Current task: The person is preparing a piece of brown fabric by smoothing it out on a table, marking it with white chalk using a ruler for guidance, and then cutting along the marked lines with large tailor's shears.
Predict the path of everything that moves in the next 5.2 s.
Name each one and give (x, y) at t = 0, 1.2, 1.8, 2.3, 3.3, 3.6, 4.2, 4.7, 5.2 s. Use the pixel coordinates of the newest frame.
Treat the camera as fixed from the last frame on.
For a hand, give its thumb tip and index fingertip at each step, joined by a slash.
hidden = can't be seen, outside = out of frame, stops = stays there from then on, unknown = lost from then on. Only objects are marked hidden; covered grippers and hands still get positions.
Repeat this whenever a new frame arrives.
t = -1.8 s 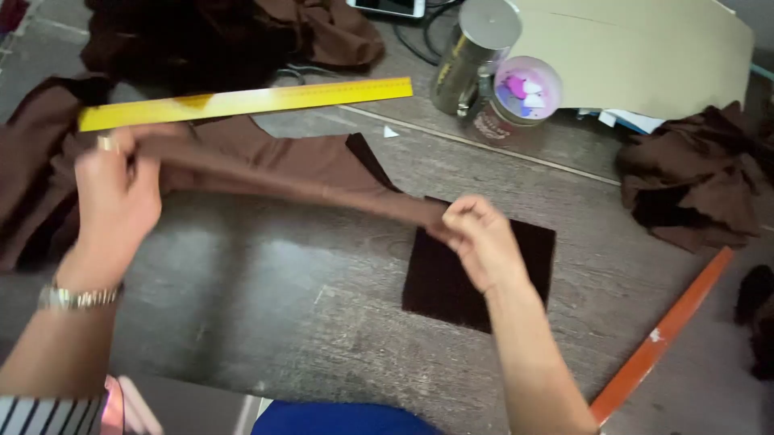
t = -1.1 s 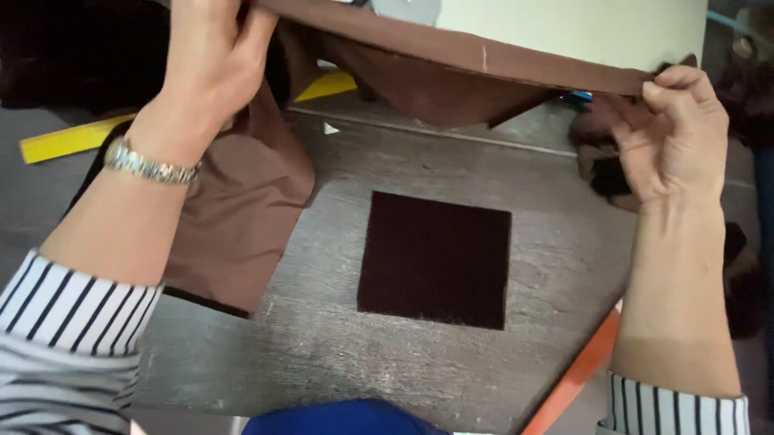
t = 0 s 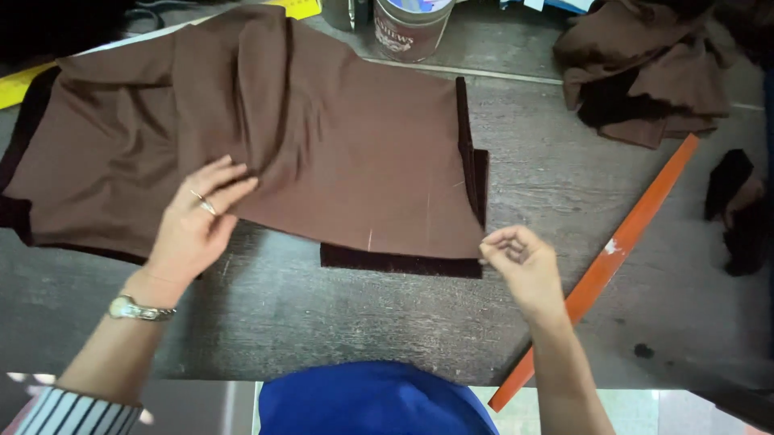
brown fabric panel with chalk marks: (329, 139) (327, 161) (328, 167) stops
left hand: (230, 204)/(256, 181) (252, 242)/(267, 230) (251, 255)/(266, 240) (251, 252)/(267, 239) (243, 248)/(257, 237) (239, 252)/(250, 240) (244, 261)/(260, 244) (245, 256)/(259, 245) (243, 263)/(253, 254)
right hand: (484, 248)/(488, 239) (475, 264)/(484, 256) stops

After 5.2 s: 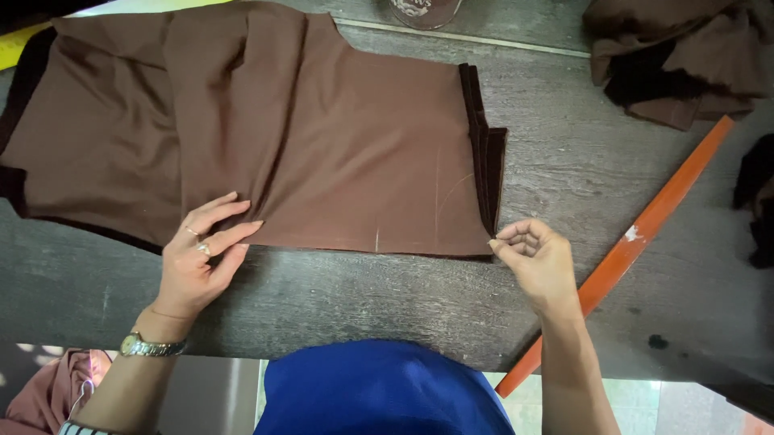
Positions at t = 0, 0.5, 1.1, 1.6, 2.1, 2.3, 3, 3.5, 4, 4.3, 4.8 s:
left hand: (247, 235)/(258, 226) (257, 242)/(268, 232) (284, 242)/(287, 231) (470, 260)/(479, 250) (479, 255)/(484, 248) (483, 259)/(486, 247) (486, 244)/(483, 235) (484, 247)/(489, 241) (486, 245)/(481, 240) stops
right hand: (493, 245)/(501, 235) (493, 246)/(501, 237) (491, 248)/(499, 237) (494, 246)/(499, 234) (499, 260)/(502, 254) (504, 261)/(503, 252) (501, 263)/(502, 255) stops

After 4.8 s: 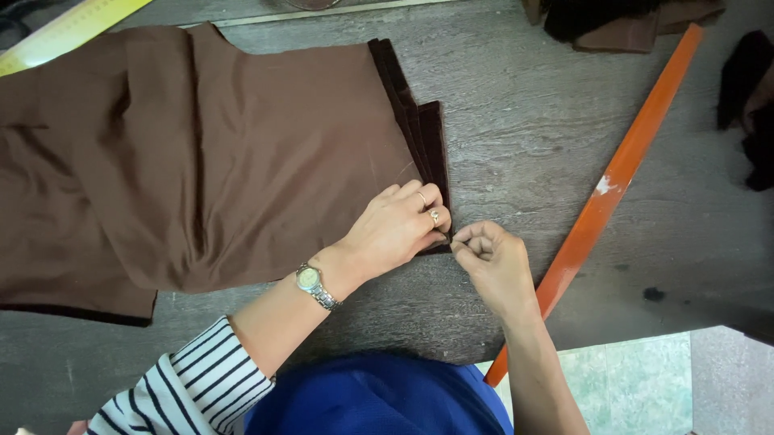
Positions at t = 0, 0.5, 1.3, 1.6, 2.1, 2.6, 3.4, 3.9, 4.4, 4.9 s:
left hand: (443, 238)/(431, 228) (443, 256)/(435, 239) (439, 240)/(439, 239) (437, 244)/(439, 241) (436, 248)/(439, 238) (428, 227)/(434, 224) (435, 245)/(427, 246) (431, 238)/(428, 245) (438, 247)/(433, 238) (370, 218)/(375, 205)

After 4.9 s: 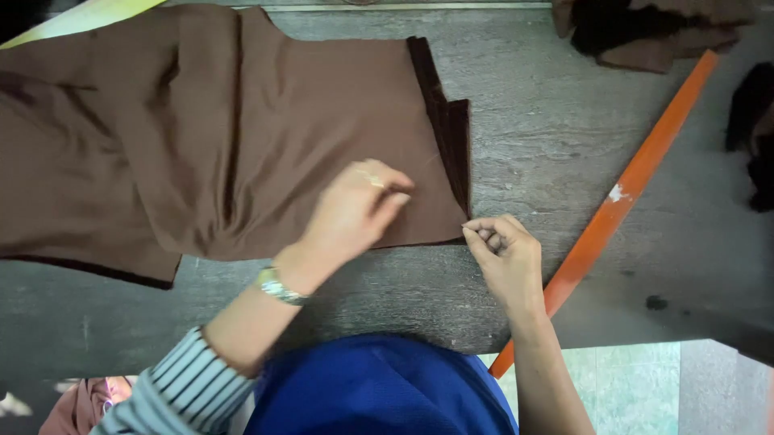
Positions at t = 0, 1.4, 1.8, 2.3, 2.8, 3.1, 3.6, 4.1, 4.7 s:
left hand: (400, 198)/(406, 186) (261, 159)/(261, 155) (301, 80)/(298, 64) (374, 67)/(358, 35) (372, 63)/(358, 48) (368, 62)/(352, 46) (368, 65)/(357, 49) (248, 127)/(234, 92) (233, 260)/(254, 237)
right hand: (469, 233)/(468, 226) (465, 228)/(471, 228) (467, 226)/(474, 207) (465, 222)/(468, 213) (463, 223)/(470, 223) (465, 223)/(468, 225) (465, 221)/(470, 221) (467, 224)/(472, 214) (465, 221)/(471, 213)

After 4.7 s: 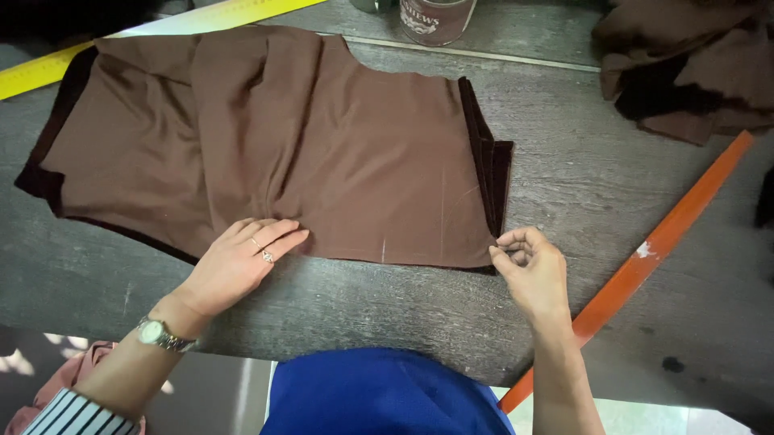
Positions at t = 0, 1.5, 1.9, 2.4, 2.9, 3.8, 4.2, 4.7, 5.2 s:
brown fabric panel with chalk marks: (347, 153) (349, 146) (351, 143) (347, 151) (344, 154) (346, 153) (346, 168) (354, 160) (358, 169)
left hand: (275, 252)/(298, 234) (279, 216)/(300, 210) (277, 210)/(312, 200) (260, 218)/(302, 205) (285, 230)/(306, 221) (286, 269)/(303, 223) (405, 111)/(391, 83) (426, 88)/(415, 70) (451, 128)/(481, 114)

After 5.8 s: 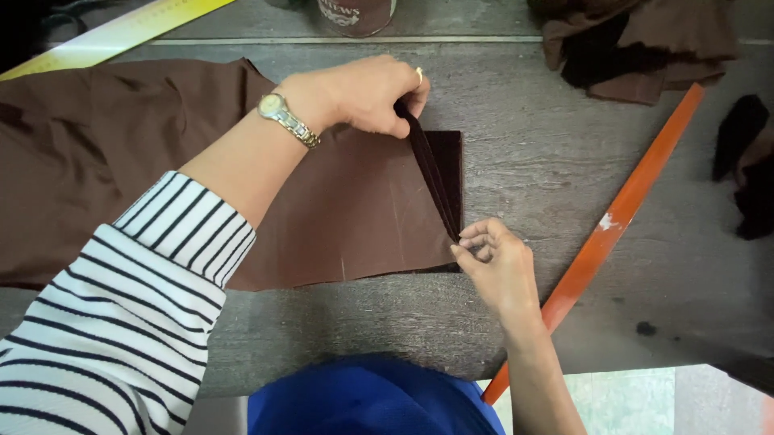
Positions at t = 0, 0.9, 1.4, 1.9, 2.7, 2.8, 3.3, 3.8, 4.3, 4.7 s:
brown fabric panel with chalk marks: (302, 181) (298, 173) (290, 172) (280, 176) stops
left hand: (401, 128)/(409, 117) (396, 133)/(421, 96) (283, 300)/(285, 276) (255, 280)/(268, 271) (252, 277)/(260, 277) (252, 275)/(260, 277) (262, 295)/(265, 282) (353, 260)/(360, 253) (367, 271)/(372, 270) (381, 273)/(372, 273)
right hand: (455, 249)/(462, 243) (474, 238)/(468, 234) (474, 240)/(467, 230) (451, 241)/(462, 232) (454, 252)/(461, 234) (454, 251)/(461, 234) (457, 249)/(460, 231) (462, 242)/(461, 232) (456, 253)/(460, 232) (458, 252)/(460, 232)

